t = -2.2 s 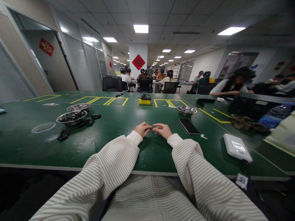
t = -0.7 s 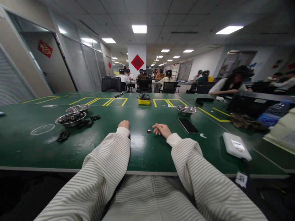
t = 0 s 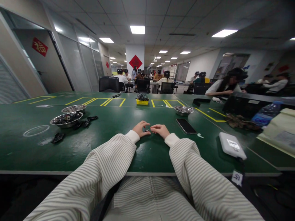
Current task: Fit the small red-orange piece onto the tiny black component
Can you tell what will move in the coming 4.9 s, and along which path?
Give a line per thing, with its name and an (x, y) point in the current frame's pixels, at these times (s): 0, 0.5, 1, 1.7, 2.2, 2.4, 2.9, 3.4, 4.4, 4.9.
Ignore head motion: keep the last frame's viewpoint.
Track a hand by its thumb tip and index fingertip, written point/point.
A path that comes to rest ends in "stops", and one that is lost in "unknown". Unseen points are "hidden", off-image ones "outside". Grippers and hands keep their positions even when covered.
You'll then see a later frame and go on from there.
small red-orange piece: hidden (149, 126) (148, 126) (131, 124) (120, 122) (120, 122) hidden hidden (148, 126) (148, 125)
left hand: (150, 134)/(150, 125) (147, 129)/(148, 127) (147, 129)/(148, 126) (117, 122)/(119, 123) (145, 128)/(146, 125) (144, 125)/(142, 123) (131, 122)/(130, 120) (152, 127)/(154, 122) (147, 129)/(148, 127) (147, 129)/(148, 127)

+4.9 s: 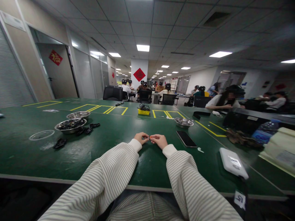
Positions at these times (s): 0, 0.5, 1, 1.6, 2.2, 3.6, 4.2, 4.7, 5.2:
small red-orange piece: (149, 137) (150, 138) (150, 137) (161, 137) (171, 137) hidden hidden hidden hidden
left hand: (148, 140)/(148, 138) (148, 140)/(149, 139) (148, 140)/(149, 137) (124, 132)/(122, 130) (149, 140)/(150, 138) stops
right hand: (150, 139)/(150, 138) (151, 140)/(150, 138) (151, 140)/(150, 138) (154, 139)/(152, 135) (155, 138)/(153, 137) (153, 138)/(153, 136) (154, 139)/(155, 132) (154, 140)/(156, 133) (153, 139)/(156, 135)

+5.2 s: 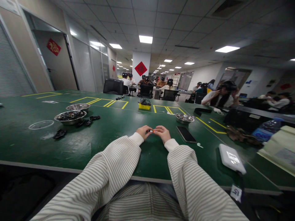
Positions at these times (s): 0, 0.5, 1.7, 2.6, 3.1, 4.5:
small red-orange piece: hidden (153, 130) (153, 131) (127, 126) (113, 124) hidden
left hand: (151, 133)/(152, 131) (151, 132)/(151, 130) (151, 132)/(152, 130) (125, 124)/(126, 124) (141, 129)/(141, 128) (156, 133)/(157, 127)
right hand: (154, 132)/(156, 128) (154, 132)/(155, 129) (153, 132)/(153, 131) stops

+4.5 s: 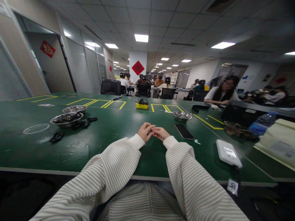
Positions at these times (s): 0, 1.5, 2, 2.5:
left hand: (153, 132)/(154, 126) (149, 133)/(149, 131) (148, 132)/(150, 129) (110, 125)/(111, 125)

